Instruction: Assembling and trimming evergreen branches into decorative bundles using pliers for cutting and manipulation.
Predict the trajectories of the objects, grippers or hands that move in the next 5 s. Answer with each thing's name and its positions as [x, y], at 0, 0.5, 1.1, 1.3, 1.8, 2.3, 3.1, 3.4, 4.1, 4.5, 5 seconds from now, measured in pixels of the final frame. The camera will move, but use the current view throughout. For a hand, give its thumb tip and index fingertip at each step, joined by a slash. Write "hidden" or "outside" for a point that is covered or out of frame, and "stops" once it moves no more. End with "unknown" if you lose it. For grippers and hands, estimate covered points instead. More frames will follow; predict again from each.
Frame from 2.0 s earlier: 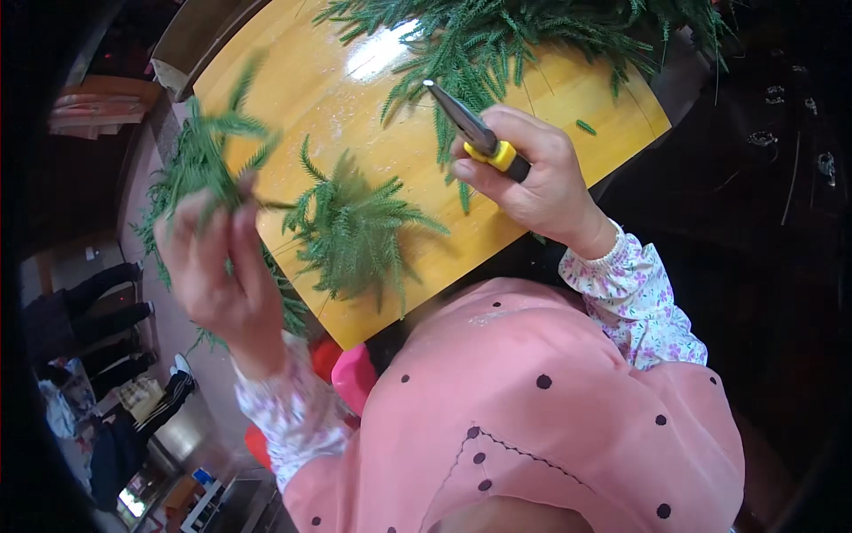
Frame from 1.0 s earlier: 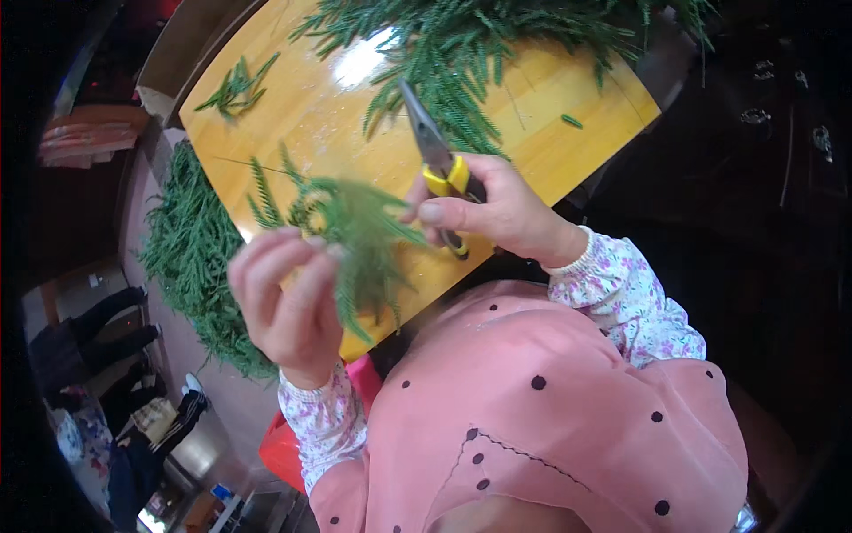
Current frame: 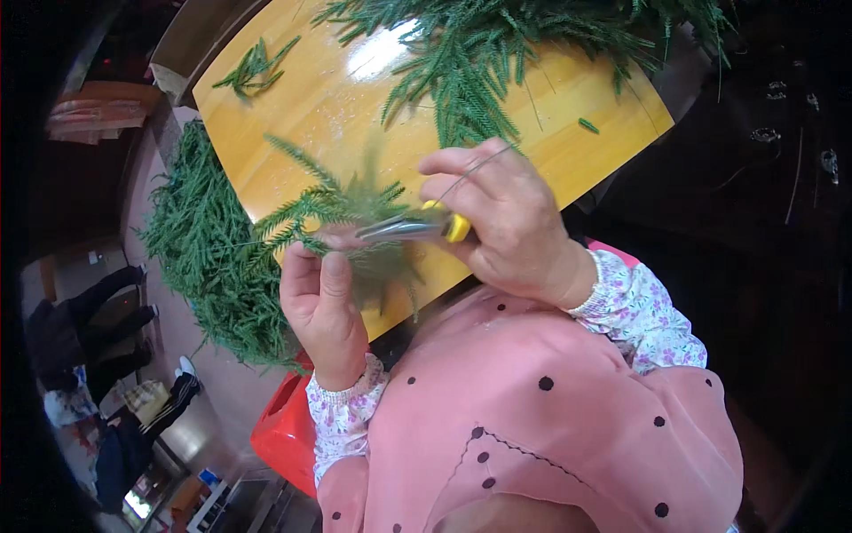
yellow-handled needle-nose pliers: [442, 224] [421, 213] [437, 211] [430, 213] [429, 214] [450, 214] [521, 142] [481, 167] [490, 189] [458, 230] [448, 222]
evergreen sprig: [317, 211] [321, 223] [355, 209] [370, 213] [377, 209] [392, 202] [347, 125] stops
evergreen sprig: hidden hidden hidden hidden hidden hidden hidden [382, 220] [413, 215] [376, 208] [348, 219]
left hand: [338, 253]/[337, 240] [356, 259]/[343, 249] [395, 247]/[382, 239] [402, 250]/[395, 240] [412, 245]/[405, 233] [430, 244]/[422, 241] [363, 192]/[344, 179] [384, 229]/[372, 217] [426, 253]/[418, 241] [402, 243]/[410, 240] [381, 256]/[384, 255]
right hand: [441, 223]/[432, 194] [454, 220]/[427, 180] [467, 213]/[445, 176] [464, 215]/[442, 171] [460, 212]/[444, 181] [465, 216]/[459, 195] [504, 152]/[500, 151] [469, 179]/[461, 188] [463, 240]/[466, 207] [451, 258]/[442, 229] [468, 218]/[448, 187]

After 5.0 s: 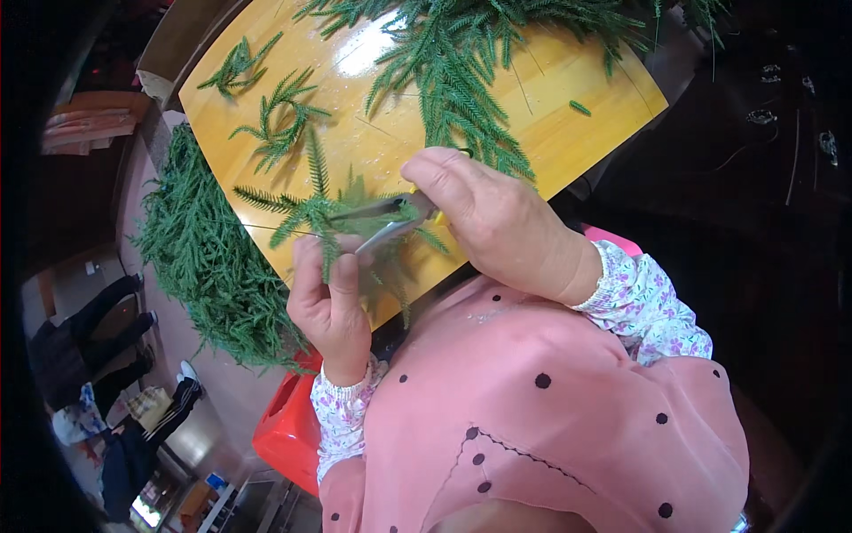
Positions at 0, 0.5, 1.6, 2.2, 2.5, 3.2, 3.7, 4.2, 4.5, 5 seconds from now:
yellow-handled needle-nose pliers: [419, 207] [418, 215] [420, 206] [430, 209] [438, 179] [442, 167] [445, 165] [453, 178] [429, 219] [430, 211]
evergreen sprig: [311, 209] [337, 207] [353, 200] [355, 198] [342, 195] [318, 87] stops
evergreen sprig: hidden hidden hidden hidden hidden hidden [352, 225] [368, 216] [363, 212] [343, 224]
left hand: [346, 249]/[353, 247] [396, 249]/[382, 244] [412, 232]/[411, 219] [414, 231]/[411, 225] [385, 228]/[387, 220] [299, 218]/[290, 201] [339, 229]/[335, 223] [378, 249]/[373, 249] [369, 233]/[370, 225] [347, 255]/[330, 237]
right hand: [444, 202]/[416, 166] [445, 222]/[422, 176] [438, 210]/[430, 182] [440, 218]/[434, 194] [428, 208]/[431, 185] [423, 187]/[418, 196] [417, 197]/[422, 186] [415, 239]/[426, 193] [414, 255]/[411, 215] [418, 246]/[404, 225]

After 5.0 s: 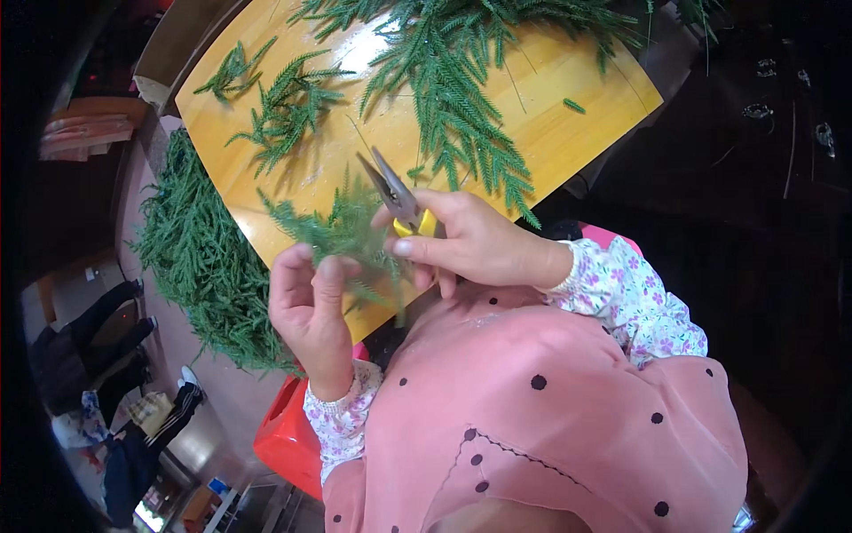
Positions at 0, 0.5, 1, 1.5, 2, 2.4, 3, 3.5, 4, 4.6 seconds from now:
yellow-handled needle-nose pliers: [410, 217] [405, 216] [402, 220] [399, 216] [399, 217] [402, 213] [397, 222] [396, 216] [400, 220] [453, 155]
evergreen sprig: [324, 233] [315, 238] [327, 235] [328, 225] [327, 220] [324, 221] [342, 219] [342, 215] [346, 219] [187, 128]
left hand: [328, 264]/[312, 246] [329, 273]/[319, 257] [347, 276]/[336, 254] [350, 263]/[349, 242] [341, 256]/[350, 245] [331, 254]/[341, 247] [384, 243]/[381, 241] [385, 242]/[381, 233] [376, 241]/[375, 239] [200, 160]/[201, 148]
right hand: [397, 252]/[385, 232] [430, 221]/[409, 189] [430, 221]/[410, 190] [429, 220]/[411, 186] [427, 227]/[408, 195] [430, 221]/[414, 187] [418, 222]/[403, 183] [411, 206]/[394, 180] [410, 213]/[409, 201] [434, 156]/[404, 197]

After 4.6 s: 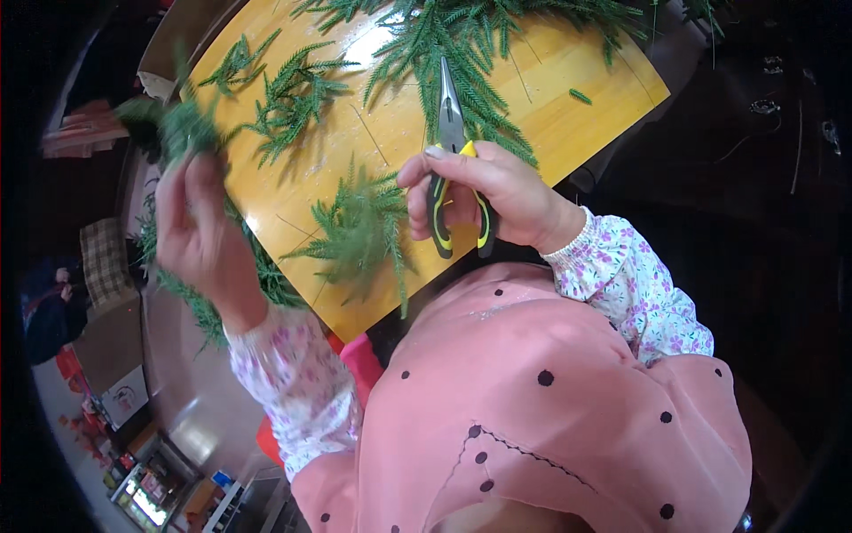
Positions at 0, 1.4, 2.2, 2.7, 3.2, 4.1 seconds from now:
yellow-handled needle-nose pliers: [453, 147] [428, 198] [409, 286] [422, 275] [411, 279] [420, 195]
evergreen sprig: [184, 127] [295, 104] stops
evergreen sprig: hidden [371, 225] [373, 220] [376, 208] [359, 215] [365, 210]
left hand: [197, 157]/[198, 146] [396, 270]/[390, 226] [351, 243]/[352, 228] [372, 254]/[365, 238] [345, 256]/[363, 242] [387, 260]/[363, 242]
right hand: [433, 147]/[403, 190] [404, 229]/[401, 210] [428, 265]/[414, 257] [430, 248]/[422, 240] [420, 253]/[399, 247] [444, 196]/[424, 167]

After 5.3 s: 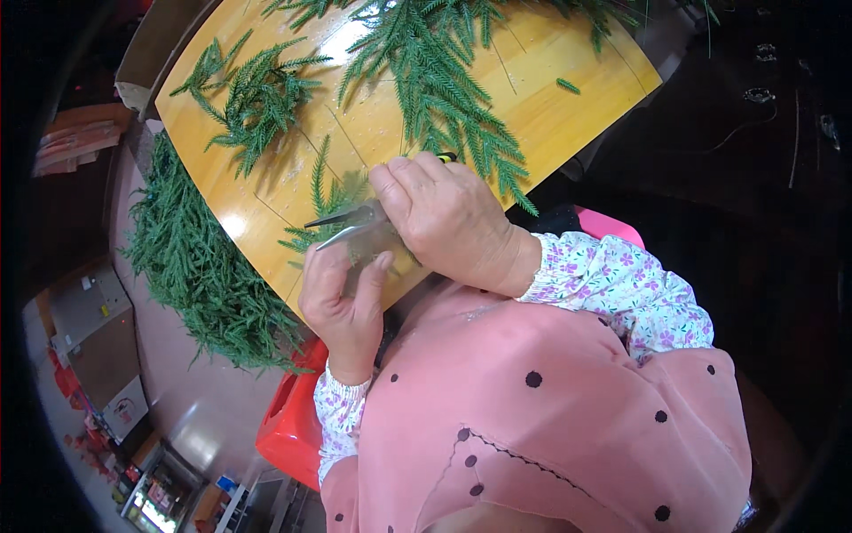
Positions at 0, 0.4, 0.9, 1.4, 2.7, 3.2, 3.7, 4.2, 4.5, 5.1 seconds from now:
yellow-handled needle-nose pliers: [382, 213] [371, 213] [359, 200] [386, 120] [369, 196] [326, 270] [333, 251] [340, 242] [342, 247] [347, 246]
evergreen sprig: [332, 220] [335, 218] [336, 208] [252, 163] [252, 153] stops
evergreen sprig: hidden hidden hidden hidden [308, 254] [265, 277] [259, 274] [269, 263] [271, 261] [287, 252]
left hand: [387, 257]/[362, 251] [382, 259]/[362, 255] [358, 245]/[356, 231] [222, 243]/[234, 217] [337, 299]/[331, 290] [258, 299]/[270, 276] [263, 308]/[265, 286] [297, 298]/[284, 279] [292, 297]/[279, 284] [311, 291]/[301, 280]
right hand: [401, 210]/[385, 170] [387, 209]/[377, 184] [372, 191]/[371, 181] [368, 142]/[374, 118] [351, 270]/[347, 240] [336, 291]/[308, 263] [361, 241]/[324, 218] [370, 234]/[338, 209] [372, 241]/[342, 213] [381, 239]/[354, 213]

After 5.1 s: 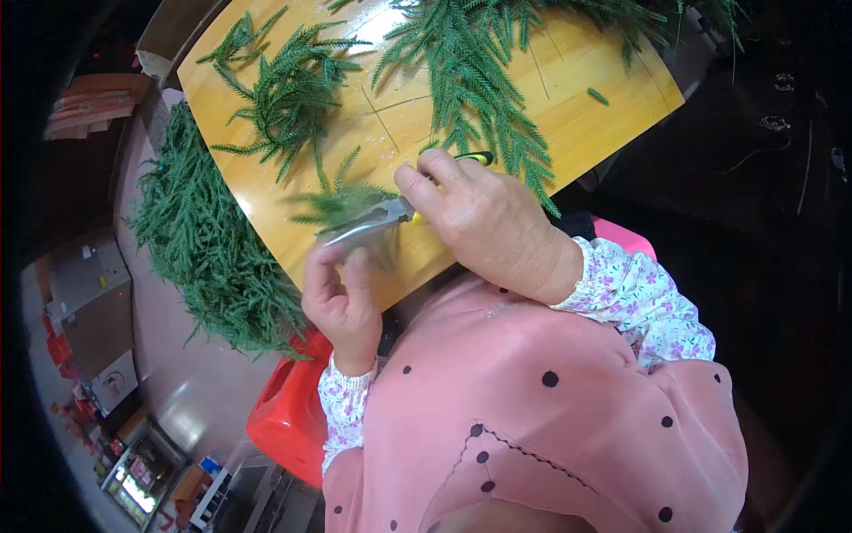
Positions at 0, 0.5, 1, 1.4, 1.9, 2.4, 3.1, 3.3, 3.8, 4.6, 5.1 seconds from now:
yellow-handled needle-nose pliers: [405, 209] [399, 214] [423, 206] [423, 200] [419, 189] [438, 179] [465, 165] [473, 162] [457, 143] [413, 302] [398, 213]
evergreen sprig: [335, 209] [342, 203] [340, 196] [341, 193] [340, 187] [348, 184] [258, 50] [278, 66] stops
evergreen sprig: hidden hidden hidden hidden hidden hidden [369, 186] [369, 186] [349, 173] [387, 222] [292, 230]
left hand: [357, 254]/[344, 243] [370, 247]/[367, 232] [397, 236]/[386, 226] [401, 231]/[392, 222] [404, 219]/[395, 212] [417, 206]/[409, 193] [297, 64]/[275, 38] [291, 77]/[282, 64] [369, 215]/[359, 210] [364, 245]/[378, 234] [304, 266]/[311, 249]
right hand: [440, 206]/[417, 175] [429, 215]/[406, 177] [446, 211]/[425, 165] [449, 204]/[428, 160] [445, 185]/[437, 160] [454, 184]/[456, 165] [446, 186]/[452, 199] [456, 183]/[461, 197] [435, 163]/[435, 178] [430, 278]/[413, 271] [423, 212]/[395, 191]

